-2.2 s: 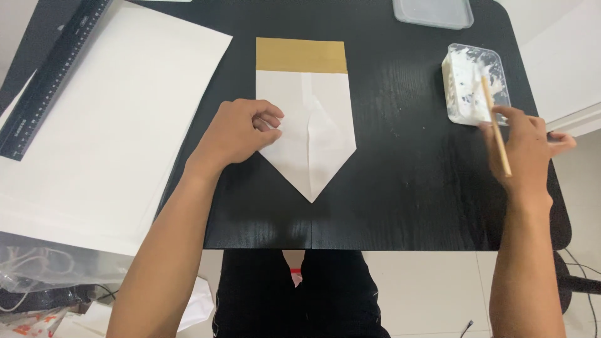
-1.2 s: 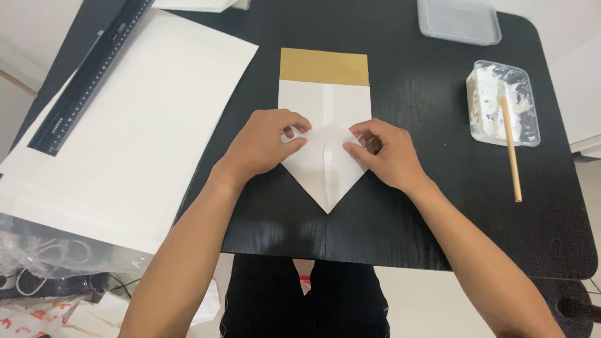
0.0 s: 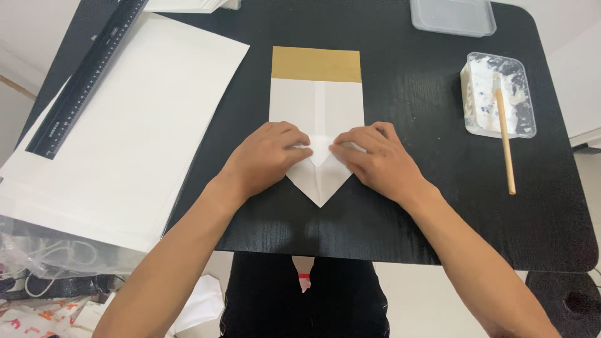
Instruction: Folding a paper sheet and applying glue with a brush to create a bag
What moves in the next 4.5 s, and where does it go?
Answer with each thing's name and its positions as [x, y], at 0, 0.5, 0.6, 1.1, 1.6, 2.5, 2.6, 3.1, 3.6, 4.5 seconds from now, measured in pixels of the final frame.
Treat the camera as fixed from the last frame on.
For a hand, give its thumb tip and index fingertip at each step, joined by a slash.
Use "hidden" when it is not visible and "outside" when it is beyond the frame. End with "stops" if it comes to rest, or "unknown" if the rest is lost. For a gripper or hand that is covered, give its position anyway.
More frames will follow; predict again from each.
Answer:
left hand: [296, 152]/[304, 155] [299, 144]/[300, 151] [292, 139]/[291, 145] [310, 161]/[306, 166] [305, 158]/[306, 168] [304, 159]/[304, 168] [304, 161]/[301, 167] [288, 190]/[291, 194] [285, 202]/[292, 202] [305, 179]/[320, 175]
right hand: [345, 156]/[335, 152] [335, 164]/[328, 167] [335, 165]/[329, 167] [349, 158]/[340, 155] [339, 166]/[330, 168] [346, 160]/[327, 163] [346, 160]/[327, 163] [352, 187]/[338, 183] [335, 221]/[315, 213] [363, 202]/[344, 179]

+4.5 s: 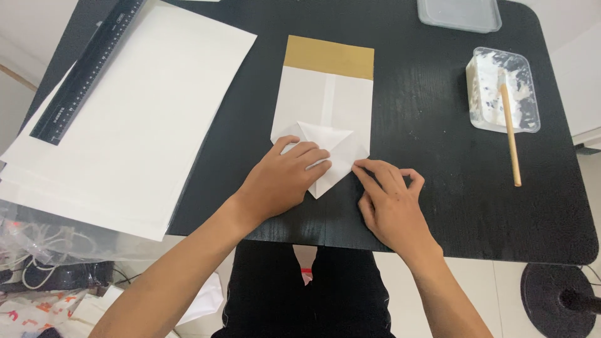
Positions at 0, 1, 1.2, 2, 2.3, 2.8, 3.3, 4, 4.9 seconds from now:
white paper bag with brown band: [324, 115] [324, 114] [324, 115] [323, 118] [323, 119] [322, 120] [322, 119] [322, 124] [325, 165]
left hand: [314, 169]/[328, 165] [311, 165]/[322, 164] [282, 172]/[297, 173] [275, 179]/[299, 185] [276, 178]/[297, 186] [296, 170]/[314, 171] [293, 200]/[305, 207] [307, 203]/[312, 187] [316, 259]/[325, 238]
right hand: [371, 192]/[352, 170] [372, 190]/[351, 171] [357, 202]/[336, 184] [343, 212]/[313, 208] [346, 214]/[310, 210] [347, 209]/[321, 190] [342, 210]/[322, 197] [346, 209]/[332, 190] [339, 250]/[338, 255]

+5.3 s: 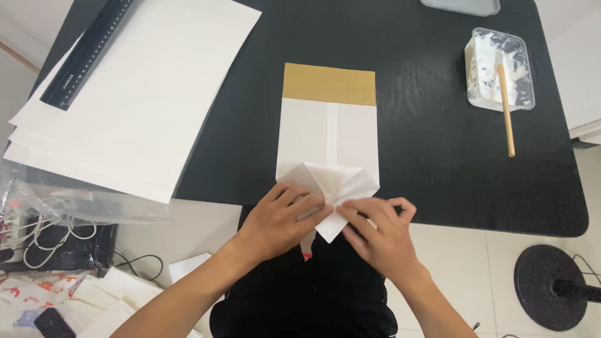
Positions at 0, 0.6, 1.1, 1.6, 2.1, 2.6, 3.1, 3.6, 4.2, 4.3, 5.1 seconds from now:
white paper bag with brown band: [329, 146] [329, 147] [328, 146] [329, 145] [329, 144] [329, 145] [329, 146] [329, 142] [330, 136] [329, 137] [326, 117]
left hand: [312, 205]/[329, 209] [304, 214]/[303, 213] [316, 215]/[317, 211] [333, 215]/[336, 218] [342, 216]/[337, 222] [331, 230]/[320, 239] [327, 246]/[325, 238] [307, 212]/[304, 211] [307, 204]/[300, 201] [307, 204]/[301, 200] [310, 173]/[303, 178]
right hand: [345, 218]/[340, 209] [352, 215]/[347, 216] [340, 219]/[331, 216] [350, 216]/[346, 216] [352, 215]/[348, 215] [352, 215]/[348, 217] [352, 217]/[350, 217] [353, 213]/[352, 215] [356, 208]/[355, 206] [356, 208]/[356, 205] [358, 179]/[357, 179]

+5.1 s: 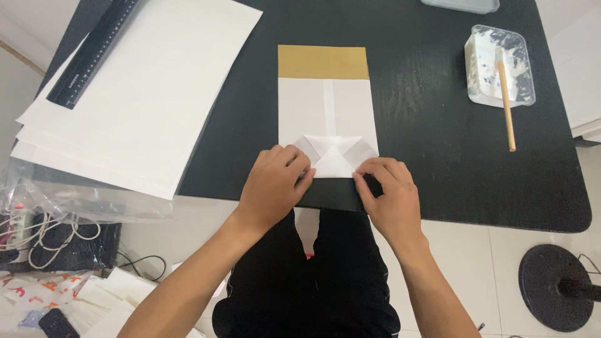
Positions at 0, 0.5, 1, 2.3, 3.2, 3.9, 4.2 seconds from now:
white paper bag with brown band: [326, 113] [324, 105] [324, 104] [322, 105] [327, 99] [338, 85] [338, 84]
wooden-handled glue brush: [505, 99] [505, 99] [505, 99] [505, 99] [505, 99] outside [593, 42]
left hand: [310, 168]/[304, 173] [325, 162]/[336, 144] [324, 157]/[334, 143] [320, 193]/[337, 171] [304, 163]/[300, 161] [315, 148]/[316, 145] [316, 149]/[317, 145]
right hand: [358, 174]/[358, 173] [361, 164]/[360, 163] [328, 190]/[322, 178] [346, 190]/[341, 173] [488, 131]/[541, 114] [600, 52]/[594, 52] [594, 49]/[583, 51]

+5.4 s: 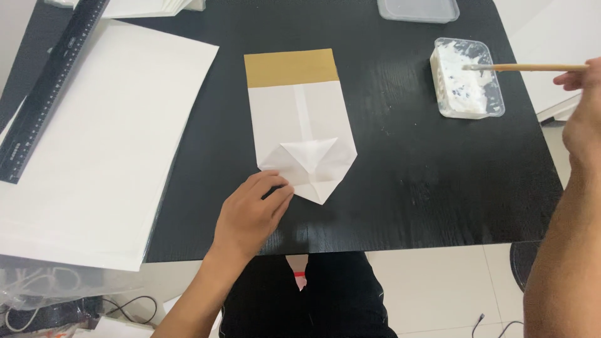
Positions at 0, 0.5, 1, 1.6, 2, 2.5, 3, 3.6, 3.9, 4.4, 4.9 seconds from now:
wooden-handled glue brush: [539, 68] [538, 60] [539, 57] [542, 41] [534, 40] [533, 47] [528, 45] [533, 53] [535, 72] [539, 86] [537, 85]
right hand: [600, 65]/[581, 67] [532, 54]/[536, 57] [539, 50]/[541, 53] [546, 31]/[546, 39] [540, 34]/[534, 44] [534, 38]/[525, 49] [545, 31]/[543, 39] [526, 49]/[527, 52] [541, 66]/[542, 67] [555, 77]/[554, 79] [557, 74]/[556, 79]

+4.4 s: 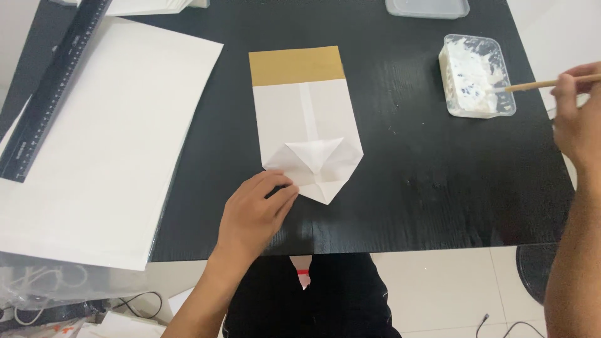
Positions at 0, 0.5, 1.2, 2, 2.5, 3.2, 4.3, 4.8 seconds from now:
wooden-handled glue brush: [554, 83] [551, 81] [566, 80] [537, 95] [484, 200] [474, 216] [486, 215] [489, 216]
left hand: [292, 189]/[292, 193] [293, 188]/[292, 192] [292, 190]/[292, 192] [295, 191]/[294, 192] [297, 193]/[294, 194] [291, 196]/[314, 177] [309, 183]/[315, 201] [324, 184]/[315, 206]
right hand: [570, 74]/[569, 75] [572, 70]/[570, 75] [600, 75]/[585, 82] [599, 99]/[581, 103] [480, 198]/[477, 197] [473, 215]/[468, 213] [486, 213]/[480, 211] [485, 214]/[482, 210]

